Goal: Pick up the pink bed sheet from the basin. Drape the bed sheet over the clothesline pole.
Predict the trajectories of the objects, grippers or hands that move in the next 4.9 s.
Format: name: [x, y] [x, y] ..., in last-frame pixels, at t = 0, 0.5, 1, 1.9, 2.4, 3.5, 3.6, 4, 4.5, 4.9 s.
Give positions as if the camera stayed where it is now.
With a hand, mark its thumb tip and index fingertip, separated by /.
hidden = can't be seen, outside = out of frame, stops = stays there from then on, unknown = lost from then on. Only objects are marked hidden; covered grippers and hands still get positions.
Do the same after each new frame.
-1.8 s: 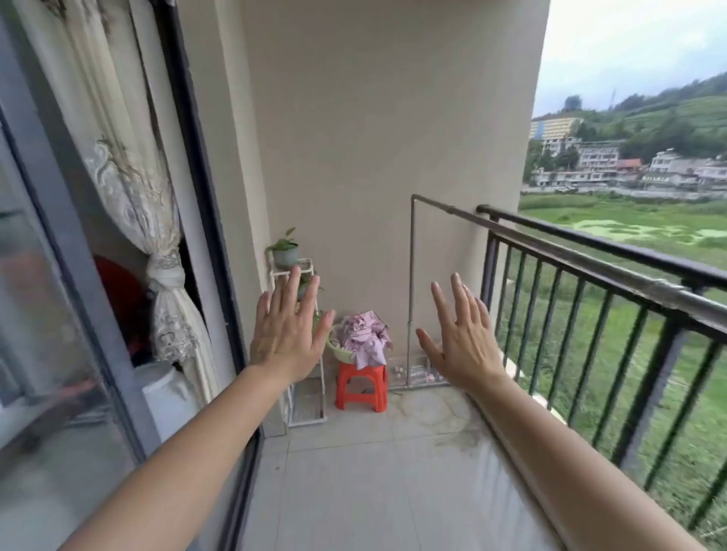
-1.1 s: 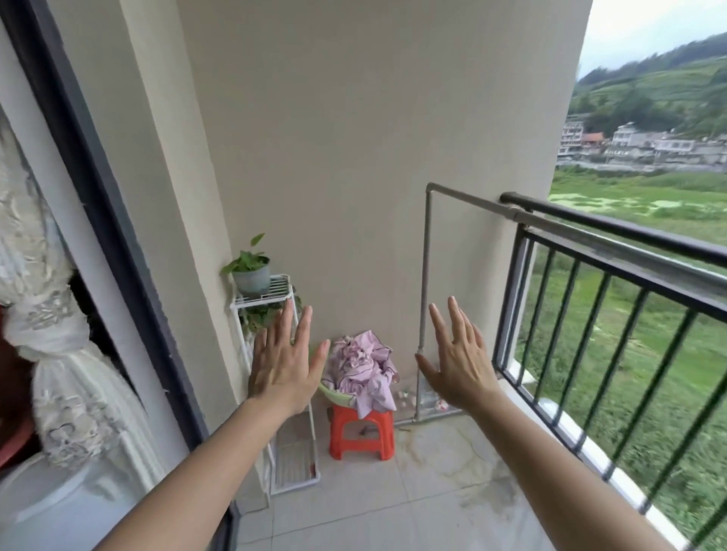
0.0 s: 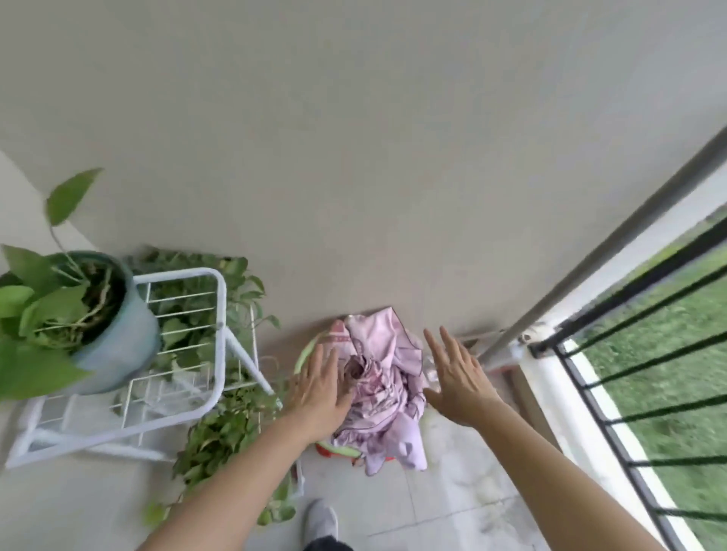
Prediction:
pink patterned bed sheet: [376, 386] [366, 377] [361, 382] [415, 230] [477, 195] [495, 152] [492, 151] [500, 214] [455, 225] [428, 210]
left hand: [353, 390]/[334, 342] [379, 435]/[349, 379] [346, 409]/[343, 391] [325, 128]/[325, 109] outside outside outside [502, 218]/[479, 207] outside outside
right hand: [421, 383]/[431, 327] [401, 407]/[377, 362] [366, 412]/[380, 352] [513, 174]/[539, 140] [529, 156]/[542, 85] [681, 34]/outside [651, 77]/[654, 11] outside [589, 241]/[553, 206] [536, 180]/[529, 156]

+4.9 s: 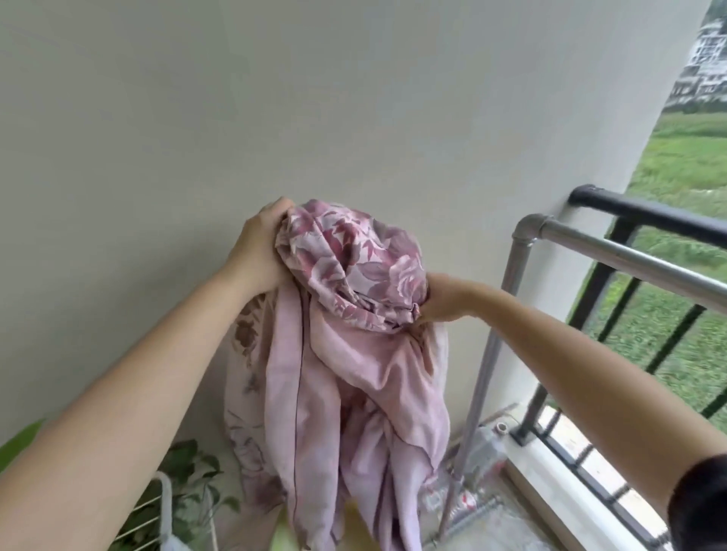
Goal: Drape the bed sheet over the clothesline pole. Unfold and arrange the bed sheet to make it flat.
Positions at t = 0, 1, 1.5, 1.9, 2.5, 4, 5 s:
pink patterned bed sheet: [338, 364] [382, 361] [378, 263] [505, 280] outside hidden hidden
left hand: [314, 243]/[296, 234] [301, 295]/[295, 281] [310, 139]/[295, 133] [471, 159]/[452, 131] outside unknown
right hand: [402, 329]/[394, 311] [465, 279]/[473, 264] [487, 125]/[506, 92] outside outside unknown

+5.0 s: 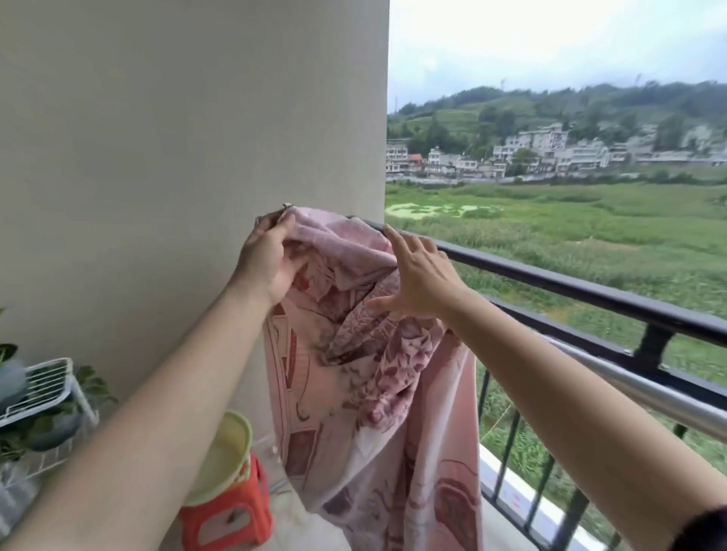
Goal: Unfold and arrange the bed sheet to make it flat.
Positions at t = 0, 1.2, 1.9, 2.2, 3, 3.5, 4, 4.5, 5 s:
pink patterned bed sheet: [369, 364] [347, 304] [354, 334] [367, 348] [355, 312] [330, 318] [370, 363] [413, 410] [388, 401]
left hand: [297, 215]/[299, 209] [314, 178]/[314, 188] [315, 290]/[310, 314] [311, 313]/[301, 324] [311, 197]/[295, 186] [395, 354]/[380, 322] [371, 221]/[378, 217] [411, 315]/[394, 305] [367, 313]/[367, 316]
right hand: [367, 302]/[388, 221] [375, 259]/[383, 266] [392, 309]/[384, 303] [398, 325]/[417, 256] [413, 208]/[408, 216] [407, 250]/[424, 252] [445, 274]/[450, 257] [483, 311]/[494, 331] [484, 308]/[490, 319]

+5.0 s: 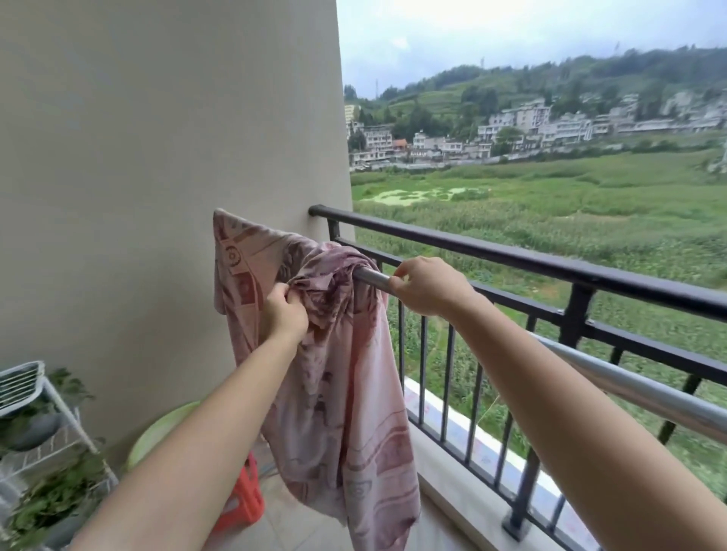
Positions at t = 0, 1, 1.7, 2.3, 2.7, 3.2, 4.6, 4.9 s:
pink patterned bed sheet: [324, 369] [339, 325] [348, 336] [426, 443] [474, 502] outside outside outside
left hand: [292, 289]/[294, 292] [280, 217]/[289, 198] [304, 205]/[307, 202] [248, 279]/[252, 250] [425, 476]/[427, 471] outside outside/[253, 550] outside
right hand: [386, 275]/[399, 285] [427, 255]/[420, 190] [485, 230]/[467, 239] [525, 323]/[536, 308] [709, 390]/[710, 392] outside outside outside

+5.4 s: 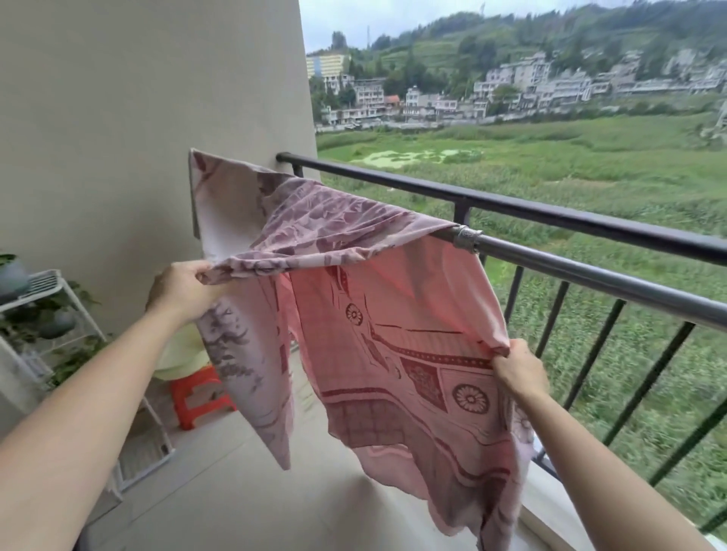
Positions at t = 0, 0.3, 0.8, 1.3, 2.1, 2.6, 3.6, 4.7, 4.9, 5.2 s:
pink patterned bed sheet: [358, 318] [332, 311] [268, 298] [276, 255] [245, 218] [231, 213] [205, 220] [217, 221] [222, 221] [214, 212]
left hand: [239, 283]/[222, 278] [225, 254]/[215, 263] [236, 272]/[209, 272] [199, 204]/[197, 215] [243, 155]/[238, 150] [236, 166]/[224, 145] [191, 148]/[200, 155] [229, 173]/[223, 166] [232, 166]/[234, 166] [233, 139]/[233, 141]
right hand: [495, 353]/[506, 354] [428, 362]/[488, 336] [254, 233]/[265, 242] [269, 182]/[282, 166] [279, 160]/[292, 165] [254, 247]/[268, 249] [237, 252]/[257, 253] [269, 205]/[284, 204] [272, 208]/[283, 218] [240, 173]/[247, 171]

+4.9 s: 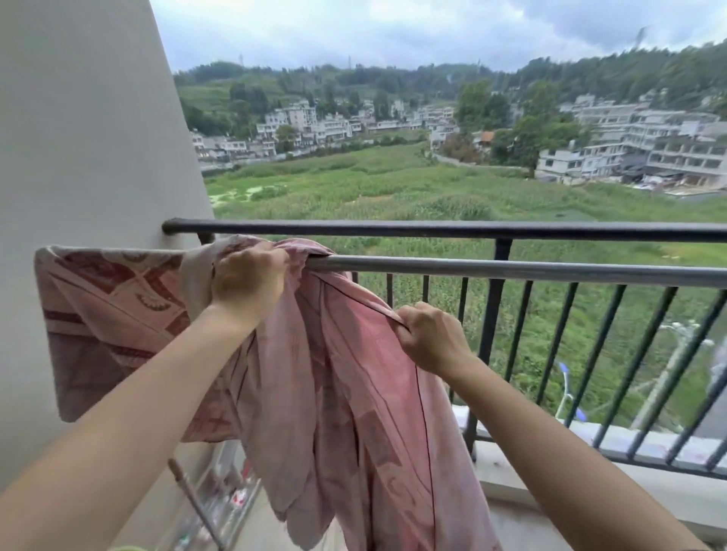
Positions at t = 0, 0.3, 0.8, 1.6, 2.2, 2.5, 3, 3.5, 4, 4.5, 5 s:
pink patterned bed sheet: [290, 375] [273, 365] [203, 341] [161, 331] [257, 319] [355, 339] [528, 391] outside outside outside outside
left hand: [283, 262]/[280, 261] [276, 210]/[277, 215] [115, 192]/[117, 190] [116, 235]/[122, 234] [187, 160]/[197, 166] [287, 164]/[299, 179] [522, 304]/[457, 274] outside/[705, 477] outside outside outside
right hand: [391, 316]/[403, 325] [338, 272]/[334, 264] [253, 243]/[253, 227] [220, 208]/[226, 220] [272, 146]/[289, 128] [399, 224]/[411, 212] [576, 265]/[578, 252] outside outside outside outside

